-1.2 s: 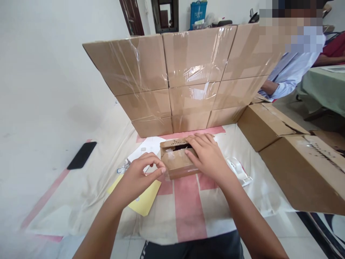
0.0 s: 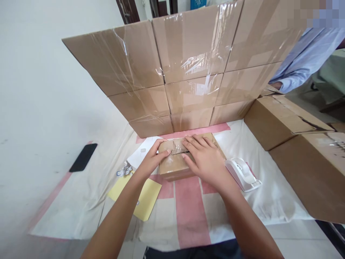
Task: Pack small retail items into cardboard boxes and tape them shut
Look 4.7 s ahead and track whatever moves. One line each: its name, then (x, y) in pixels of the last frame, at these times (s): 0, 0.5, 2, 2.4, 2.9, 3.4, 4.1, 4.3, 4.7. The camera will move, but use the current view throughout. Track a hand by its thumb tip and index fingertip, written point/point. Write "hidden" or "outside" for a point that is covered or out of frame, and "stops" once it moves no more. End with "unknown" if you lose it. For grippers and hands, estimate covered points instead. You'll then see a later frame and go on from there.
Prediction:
small white sticker: hidden hidden (154, 205) (176, 202) (190, 208) (193, 207) (193, 206) stops
left hand: (171, 149)/(170, 143) (131, 178)/(129, 174) (149, 207)/(142, 203) (169, 205)/(169, 203) (189, 213)/(189, 207) (185, 208)/(191, 211) (188, 204)/(188, 211) (186, 203)/(189, 212) (187, 206)/(191, 206)
right hand: (184, 153)/(182, 142) (186, 153)/(183, 144) (157, 214)/(153, 205) (183, 199)/(175, 201) (191, 204)/(189, 205) (193, 206)/(190, 204) (193, 203)/(191, 203) (194, 202)/(192, 202) (195, 202)/(194, 201)

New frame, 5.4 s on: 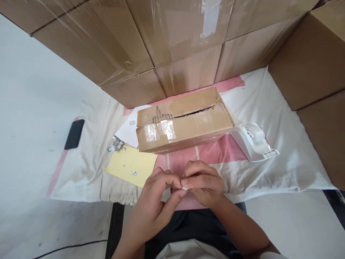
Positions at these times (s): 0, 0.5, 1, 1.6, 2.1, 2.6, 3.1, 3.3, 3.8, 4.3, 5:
small white sticker: (184, 189) (182, 189) (181, 188) (179, 183) (176, 183) (175, 180) (175, 177) (174, 176) (169, 176) (172, 174) (177, 176)
left hand: (179, 188)/(178, 192) (179, 188)/(177, 192) (177, 187)/(175, 194) (175, 185)/(176, 187) (172, 184)/(172, 189) (169, 183)/(171, 187) (171, 180)/(174, 183) (170, 180)/(173, 182) (165, 178)/(167, 183) (168, 176)/(168, 181) (173, 180)/(175, 181)
right hand: (184, 186)/(180, 188) (183, 188)/(179, 189) (181, 185)/(177, 189) (180, 179)/(173, 180) (178, 179)/(171, 180) (177, 177)/(170, 178) (177, 176)/(170, 175) (177, 174)/(170, 174) (174, 176)/(165, 177) (176, 172)/(169, 173) (179, 176)/(173, 174)

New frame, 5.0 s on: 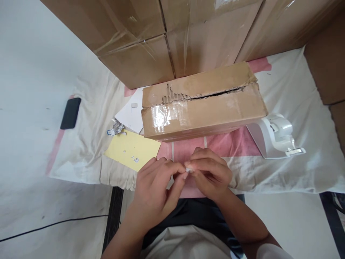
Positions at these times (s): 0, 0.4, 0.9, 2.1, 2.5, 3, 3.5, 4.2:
small cardboard box with torn flap surface: (202, 101) (202, 101) (202, 101) (202, 101) (202, 101) (202, 101) (202, 101) (199, 119)
small white sticker: (188, 169) (187, 171) (185, 169) (180, 165) (181, 166) (181, 160) (222, 154) hidden
left hand: (182, 173)/(185, 174) (180, 172)/(181, 178) (177, 170)/(179, 175) (176, 168)/(178, 165) (176, 167)/(178, 174) (173, 164)/(173, 172) (170, 156)/(168, 149) (171, 115)/(172, 94)
right hand: (190, 169)/(186, 167) (189, 170)/(184, 171) (187, 168)/(182, 169) (186, 166)/(180, 164) (185, 165)/(179, 164) (189, 158)/(185, 158) (223, 149)/(221, 153) (235, 142)/(235, 149)

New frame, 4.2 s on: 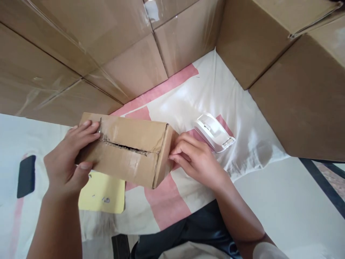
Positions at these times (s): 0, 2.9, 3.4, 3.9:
right hand: (171, 156)/(175, 161) (328, 160)/outside (283, 114)/outside (179, 135)/(192, 116)

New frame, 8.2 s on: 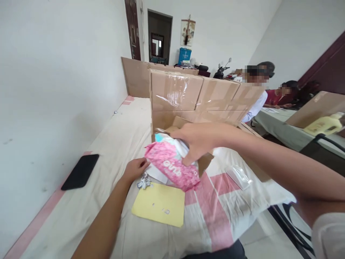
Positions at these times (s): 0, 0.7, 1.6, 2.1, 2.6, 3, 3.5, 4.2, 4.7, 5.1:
small cardboard box: (189, 144) (214, 158) (226, 168) (222, 195) (220, 191) (223, 193) (221, 191) (211, 187) stops
pink and white soft packet: (171, 163) (212, 191) (225, 207) (261, 185) (229, 186) (220, 187) (233, 195) hidden hidden hidden
left hand: (149, 164)/(146, 162) (151, 159)/(147, 165) (212, 218)/(213, 188) (233, 200)/(228, 159) (222, 196)/(218, 173) (214, 193)/(213, 180) (202, 173)/(197, 158) (211, 197)/(211, 183) (215, 199)/(209, 192) (212, 200)/(212, 196)
right hand: (183, 165)/(180, 147) (215, 202)/(201, 181) (243, 175)/(232, 172) (245, 201)/(237, 201) (244, 207)/(241, 211) (246, 210)/(243, 213) (261, 200)/(244, 184) (232, 182)/(230, 167) (234, 183)/(231, 169) (234, 183)/(230, 170)

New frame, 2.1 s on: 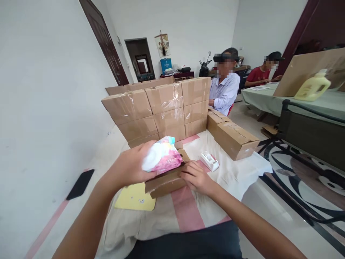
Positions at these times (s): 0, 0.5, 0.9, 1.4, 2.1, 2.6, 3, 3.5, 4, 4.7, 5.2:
pink and white soft packet: (162, 157) (173, 167) (173, 170) (170, 172) hidden hidden hidden hidden hidden hidden hidden
left hand: (157, 173)/(157, 146) (174, 176)/(175, 160) (173, 177)/(176, 167) (149, 161)/(150, 152) (168, 180)/(168, 169) (167, 180)/(164, 176) (164, 181)/(165, 178) (163, 181)/(165, 178) (160, 182)/(165, 179) (202, 189)/(207, 185) (215, 167)/(206, 152)
right hand: (185, 175)/(178, 176) (186, 180)/(180, 183) (186, 182)/(180, 184) (191, 171)/(184, 162) (186, 164)/(185, 153) (187, 164)/(185, 154) (187, 165)/(185, 155) (187, 165)/(184, 156) (186, 165)/(183, 157) (209, 150)/(209, 152) (207, 151)/(207, 151)

